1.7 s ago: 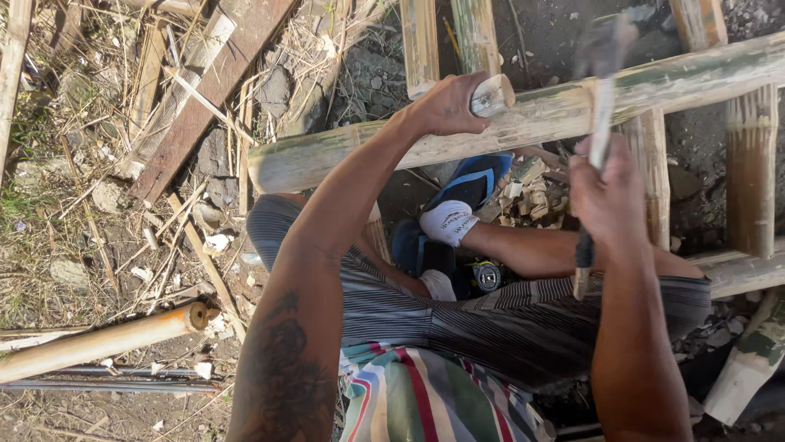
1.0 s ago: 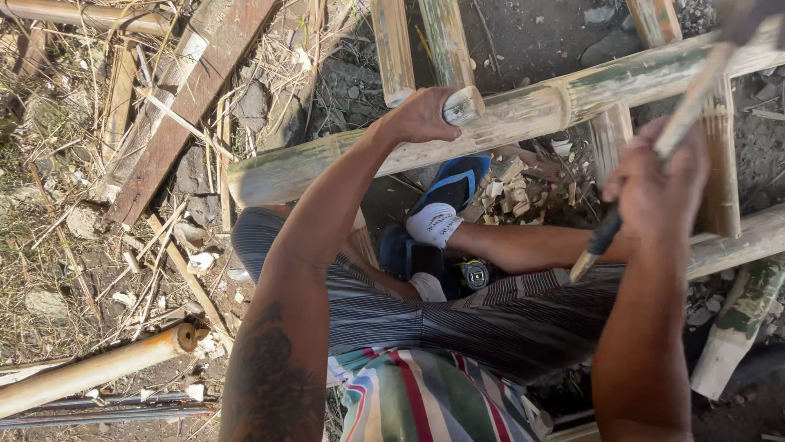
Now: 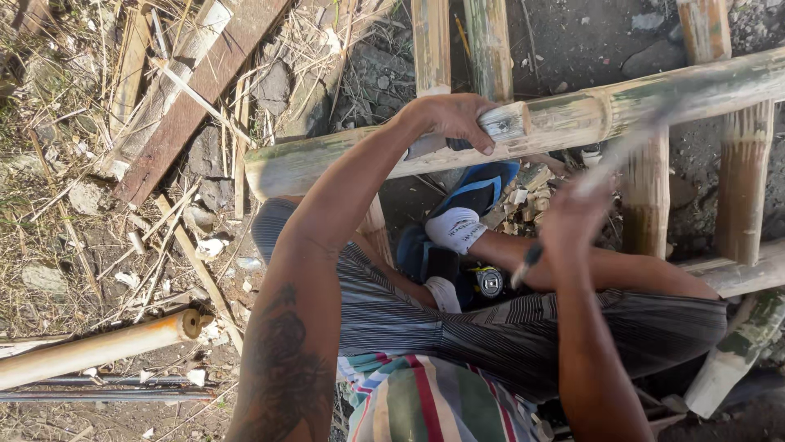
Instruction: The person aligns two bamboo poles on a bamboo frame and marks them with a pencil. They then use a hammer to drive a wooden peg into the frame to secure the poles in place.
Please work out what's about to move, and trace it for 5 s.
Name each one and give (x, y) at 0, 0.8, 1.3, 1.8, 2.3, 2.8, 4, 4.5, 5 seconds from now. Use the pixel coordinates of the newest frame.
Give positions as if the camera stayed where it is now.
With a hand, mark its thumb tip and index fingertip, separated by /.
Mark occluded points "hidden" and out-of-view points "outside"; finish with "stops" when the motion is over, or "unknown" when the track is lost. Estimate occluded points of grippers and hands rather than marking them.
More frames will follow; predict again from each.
claw hammer with wooden handle: (601, 169) (518, 164) (515, 170) (504, 155) (459, 88) (232, 84) (242, 126) (306, 144) (281, 132)
chisel with wooden handle: (478, 129) (474, 114) (431, 66) (313, 109) (322, 118) (315, 117) (319, 119) (325, 130) (321, 123)
left hand: (484, 153)/(497, 132) (478, 149)/(485, 125) (459, 81)/(446, 50) (317, 90)/(304, 82) (338, 103)/(328, 98) (335, 102)/(325, 95) (343, 105)/(337, 98) (343, 109)/(336, 103) (339, 108)/(331, 98)
right hand: (549, 180)/(558, 173) (503, 190)/(504, 187) (498, 184)/(502, 184) (483, 174)/(489, 174) (444, 106)/(452, 84) (297, 115)/(279, 72) (312, 147)/(291, 102) (350, 148)/(333, 119) (317, 135)/(309, 108)

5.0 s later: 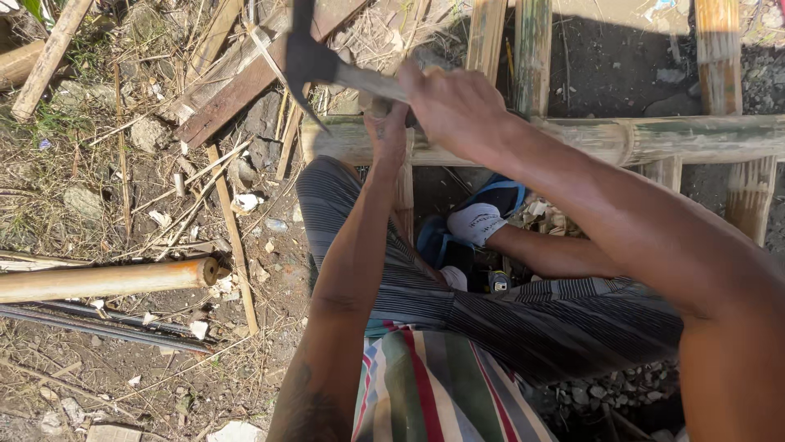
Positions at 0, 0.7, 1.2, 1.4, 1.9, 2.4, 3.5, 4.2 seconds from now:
claw hammer with wooden handle: (380, 86) (546, 191) (557, 189) (572, 184) (575, 153) (754, 182) (770, 250) (734, 223)
chisel with wooden handle: (386, 110) (480, 69) (489, 93) (486, 93) (528, 110) (539, 114) (525, 121) (526, 126)
left hand: (406, 100)/(400, 91) (504, 63)/(492, 44) (521, 92)/(513, 79) (520, 90)/(515, 78) (534, 127)/(543, 88) (540, 135)/(554, 113) (532, 143)/(546, 127) (531, 145)/(540, 133)
right hand: (409, 94)/(409, 70) (531, 208)/(534, 205) (536, 203)/(543, 199) (555, 200)/(561, 193) (567, 172)/(568, 168) (680, 175)/(670, 176) (729, 191)/(737, 182) (665, 182)/(672, 178)

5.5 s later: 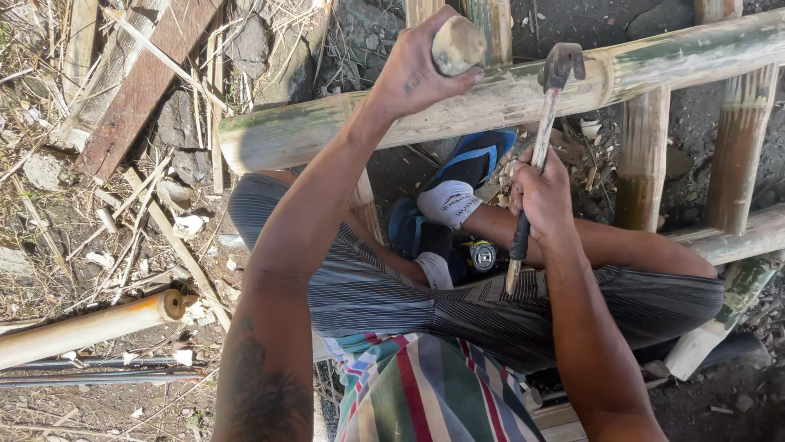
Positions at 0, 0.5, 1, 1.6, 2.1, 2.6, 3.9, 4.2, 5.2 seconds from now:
claw hammer with wooden handle: (541, 147) (559, 147) (604, 156) (575, 126) (774, 166) (771, 194) (523, 137) (521, 141) (506, 138)
chisel with wooden handle: (445, 61) (450, 60) (454, 61) (480, 74) (479, 75) (472, 85) (441, 151) (435, 29) (297, 121)
left hand: (476, 72)/(461, 24) (487, 66)/(480, 22) (486, 68)/(481, 14) (493, 100)/(512, 61) (493, 105)/(505, 47) (485, 111)/(501, 68) (446, 170)/(471, 146) (478, 53)/(461, 9) (309, 114)/(267, 97)
right hand: (517, 167)/(522, 160) (534, 162)/(542, 159) (569, 178)/(579, 173) (582, 129)/(606, 110) (646, 145)/(661, 133) (729, 153)/(741, 136) (505, 160)/(507, 153) (497, 159)/(503, 156) (486, 155)/(489, 152)

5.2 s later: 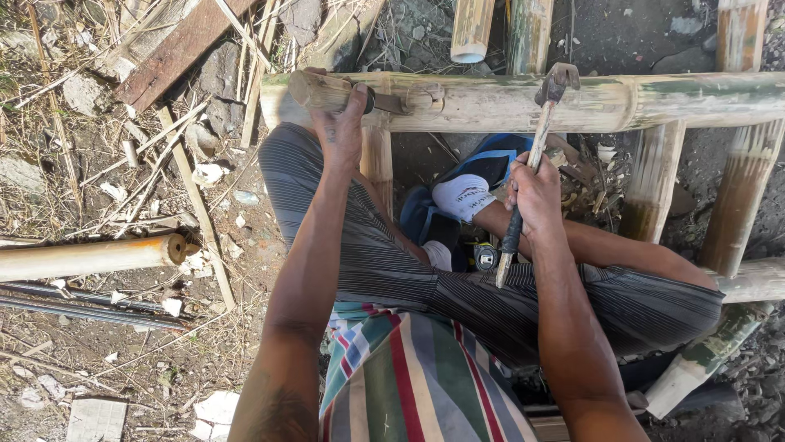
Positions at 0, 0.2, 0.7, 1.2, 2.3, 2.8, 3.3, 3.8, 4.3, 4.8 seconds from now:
claw hammer with wooden handle: (536, 151) (534, 152) (529, 151) (571, 102) (386, 95) (391, 98) (372, 56) outside (449, 114) (553, 145)
chisel with wooden handle: (346, 96) (347, 96) (357, 96) (363, 86) (378, 98) (381, 98) (377, 92) (371, 95) (376, 102) (394, 67)
left hand: (360, 91)/(324, 68) (361, 91)/(325, 67) (373, 92)/(350, 69) (394, 81)/(367, 68) (406, 83)/(392, 75) (410, 85)/(401, 76) (404, 86)/(396, 80) (401, 93)/(391, 78) (398, 96)/(396, 90) (420, 53)/(415, 49)
right hand: (514, 164)/(518, 162) (512, 167)/(515, 164) (508, 167)/(512, 165) (544, 113)/(553, 82) (419, 113)/(415, 80) (420, 118)/(417, 90) outside (393, 59)/(397, 3) (462, 144)/(470, 124) (532, 163)/(537, 156)

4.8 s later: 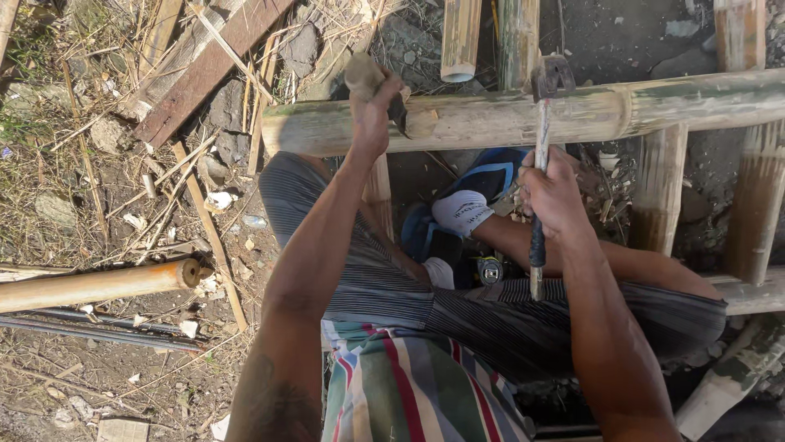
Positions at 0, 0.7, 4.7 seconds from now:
claw hammer with wooden handle: (541, 153) (533, 152) (647, 8)
chisel with wooden handle: (378, 91) (398, 130) (433, 51)
left hand: (402, 75)/(397, 72) (427, 144)/(442, 130) (458, 40)/(440, 24)
right hand: (523, 173)/(526, 165) (513, 170)/(518, 165) outside

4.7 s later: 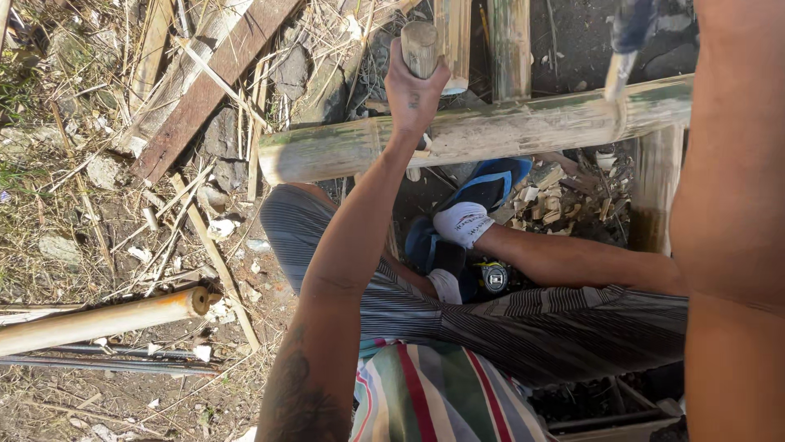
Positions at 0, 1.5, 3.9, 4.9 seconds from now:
claw hammer with wooden handle: (632, 31) (484, 121) hidden (513, 58)
chisel with wooden handle: (418, 71) (409, 103) (431, 82) (425, 91)
left hand: (443, 60)/(424, 44) (423, 88)/(397, 74) (449, 81)/(434, 61) (446, 90)/(431, 70)
right hand: (504, 20)/outside (488, 139)/(498, 132) unknown

